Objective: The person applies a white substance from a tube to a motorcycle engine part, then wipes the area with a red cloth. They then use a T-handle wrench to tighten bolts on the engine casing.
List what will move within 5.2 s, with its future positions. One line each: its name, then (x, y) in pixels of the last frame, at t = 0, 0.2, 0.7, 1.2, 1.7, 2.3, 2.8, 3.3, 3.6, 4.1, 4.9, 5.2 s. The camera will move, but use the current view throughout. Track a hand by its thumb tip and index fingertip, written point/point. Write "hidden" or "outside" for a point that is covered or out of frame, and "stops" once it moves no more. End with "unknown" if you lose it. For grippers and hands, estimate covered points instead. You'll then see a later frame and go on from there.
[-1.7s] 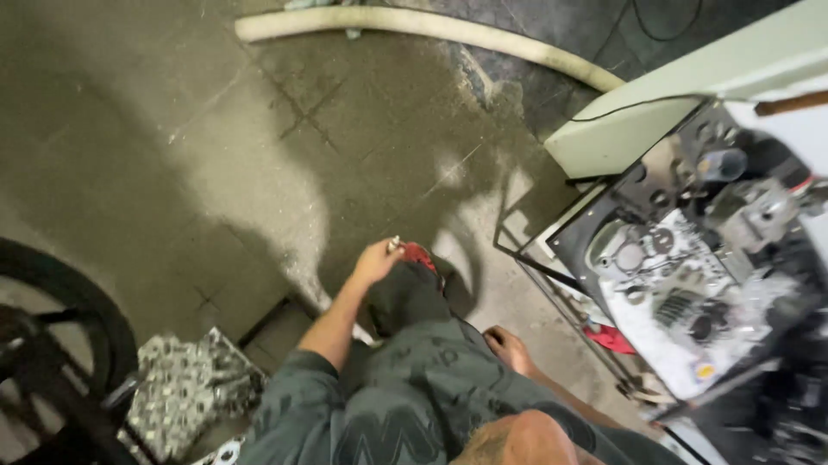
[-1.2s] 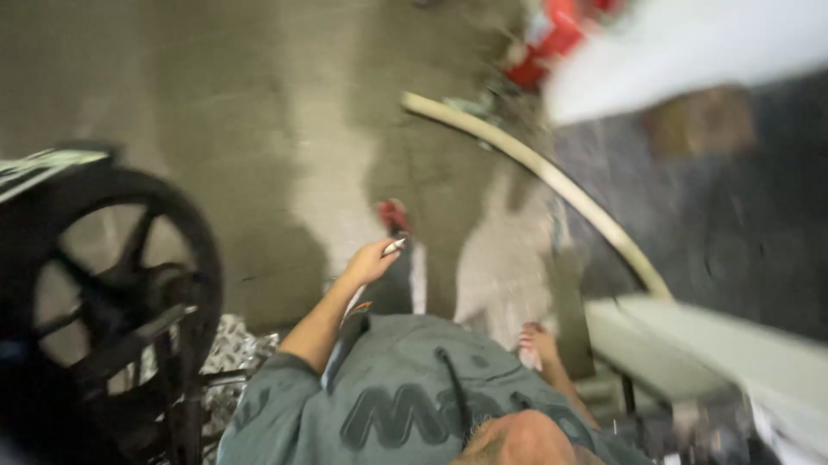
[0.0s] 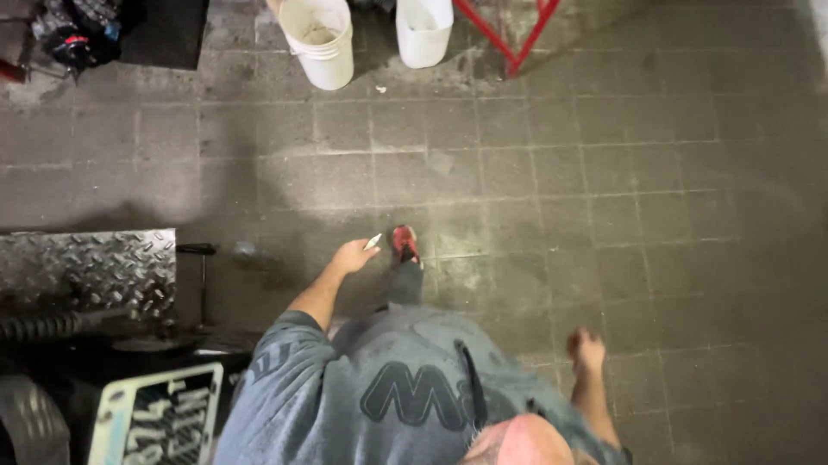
small white tube: (373, 242) (352, 225) (367, 136) (467, 21) (525, 1) outside outside outside outside outside (520, 91) (521, 182)
red cloth: hidden hidden hidden (653, 33) outside outside outside outside outside (511, 7) (551, 101) (558, 215)
left hand: (380, 249)/(372, 246) (359, 227)/(353, 227) (371, 143)/(379, 139) (464, 31)/(468, 22) (515, 7)/(505, 25) outside outside outside outside outside (518, 75)/(518, 108) (524, 151)/(545, 212)
right hand: (577, 328)/(573, 337) (531, 296)/(527, 300) (493, 126)/(491, 124) (603, 34)/outside outside outside outside outside outside outside (537, 109)/(568, 100) (529, 225)/(557, 217)

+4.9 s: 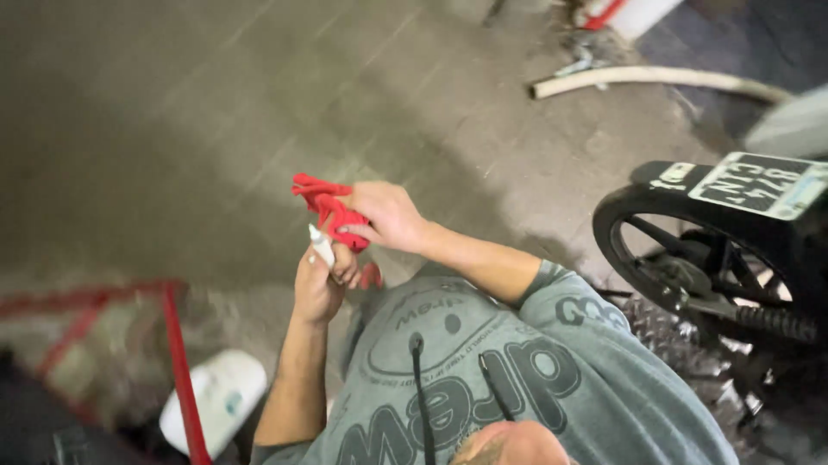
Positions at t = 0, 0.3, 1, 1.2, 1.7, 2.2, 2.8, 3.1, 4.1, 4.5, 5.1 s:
small white tube: (322, 247) (423, 255) (533, 283) (632, 268) outside outside outside outside outside (147, 446) (167, 441)
red cloth: (333, 213) (451, 209) (565, 285) (646, 356) outside outside (256, 389) (197, 403) (116, 435) (153, 396) (148, 406)
left hand: (310, 255)/(337, 244) (398, 260)/(448, 222) (533, 306)/(564, 267) (644, 294)/(669, 277) outside outside outside/(267, 457) (201, 464)/(220, 446) outside (149, 437)/(143, 437) (166, 435)/(170, 425)
right hand: (341, 226)/(333, 197) (458, 234)/(455, 213) (561, 285)/(581, 272) (637, 354)/(660, 343) outside outside (249, 365)/(241, 367) (195, 400)/(198, 395) (124, 436)/(98, 429) (133, 396)/(117, 397) (141, 400)/(126, 402)

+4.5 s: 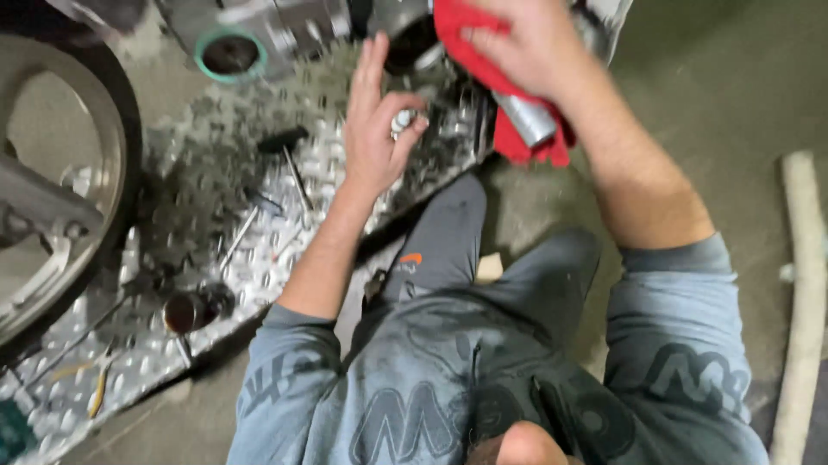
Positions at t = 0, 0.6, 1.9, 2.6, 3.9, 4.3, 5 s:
small white tube: (402, 123) (413, 144) (405, 147) (402, 143) (404, 139) (400, 139) (402, 131)
red cloth: (498, 78) (489, 84) (480, 93) (488, 96) (477, 103) stops
left hand: (424, 117)/(414, 104) (440, 142)/(431, 128) (431, 148)/(433, 119) (426, 142)/(428, 113) (428, 138)/(425, 111) (425, 133)/(423, 107) (425, 131)/(423, 103)
right hand: (475, 38)/(468, 6) (485, 61)/(479, 36) (466, 70)/(468, 43) (472, 56)/(466, 27) (463, 63)/(435, 31) (459, 50)/(445, 31) (460, 58)/(442, 38)

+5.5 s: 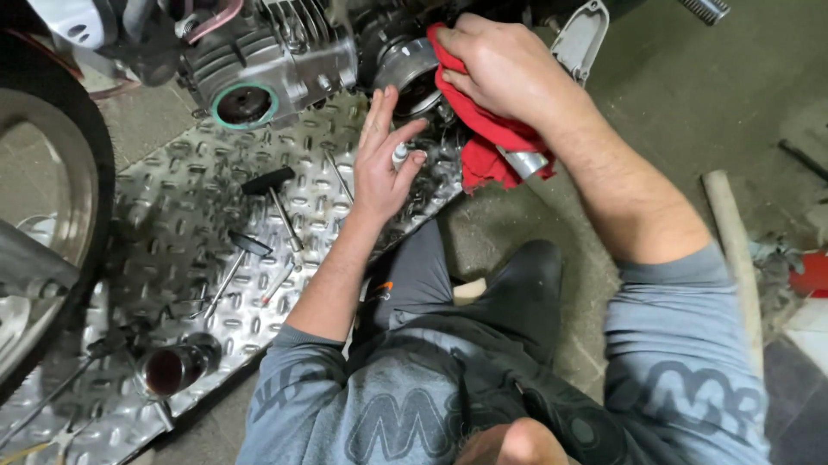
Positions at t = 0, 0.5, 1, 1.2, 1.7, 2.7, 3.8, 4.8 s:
small white tube: (400, 155) (399, 156) (400, 157) (399, 157) (399, 157) (399, 162) (247, 293) (317, 251)
red cloth: (481, 119) (476, 123) (470, 117) (468, 118) (463, 117) (488, 141) (399, 249) (383, 176)
left hand: (426, 151)/(421, 122) (426, 153)/(422, 125) (428, 153)/(421, 125) (427, 153)/(422, 124) (427, 154)/(422, 125) (425, 162)/(424, 134) (266, 279)/(267, 269) (325, 268)/(306, 240)
right hand: (447, 81)/(439, 34) (452, 84)/(444, 36) (449, 87)/(439, 40) (445, 88)/(430, 37) (441, 82)/(422, 35) (474, 112)/(467, 86) (396, 237)/(403, 219) (387, 181)/(384, 165)

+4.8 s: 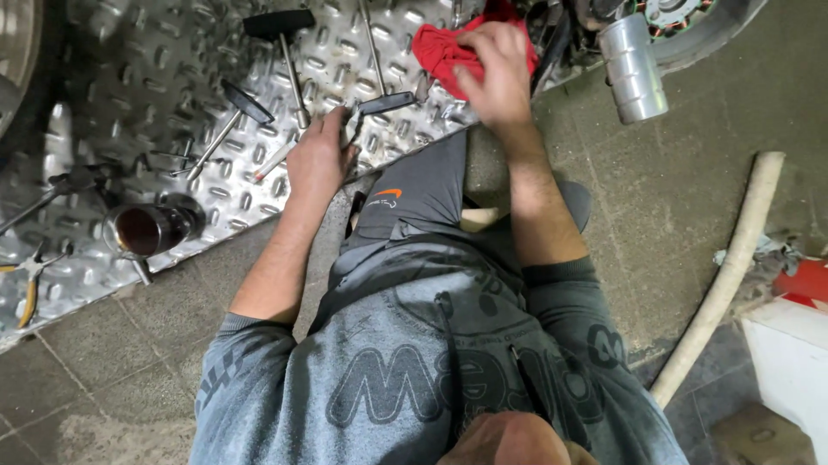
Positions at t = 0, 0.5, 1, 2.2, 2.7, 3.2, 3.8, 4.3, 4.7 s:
small white tube: (351, 127) (343, 128) (349, 146) stops
red cloth: (459, 54) (471, 66) stops
left hand: (354, 150)/(341, 109) (363, 140)/(340, 106) (318, 75)/(300, 48) outside outside outside outside outside outside
right hand: (461, 63)/(466, 40) (484, 55)/(510, 35) outside outside outside outside outside outside outside

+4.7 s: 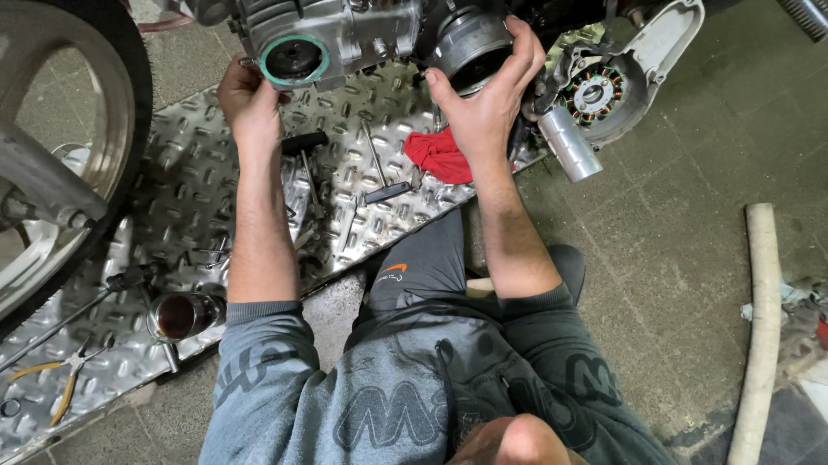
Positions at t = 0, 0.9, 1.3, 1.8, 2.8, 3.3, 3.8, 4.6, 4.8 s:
right hand: (431, 71)/(518, 21) (435, 86)/(490, 29) (432, 90)/(495, 30) (431, 98)/(489, 26) (431, 83)/(510, 22) (425, 83)/(514, 19) (433, 84)/(512, 24) stops

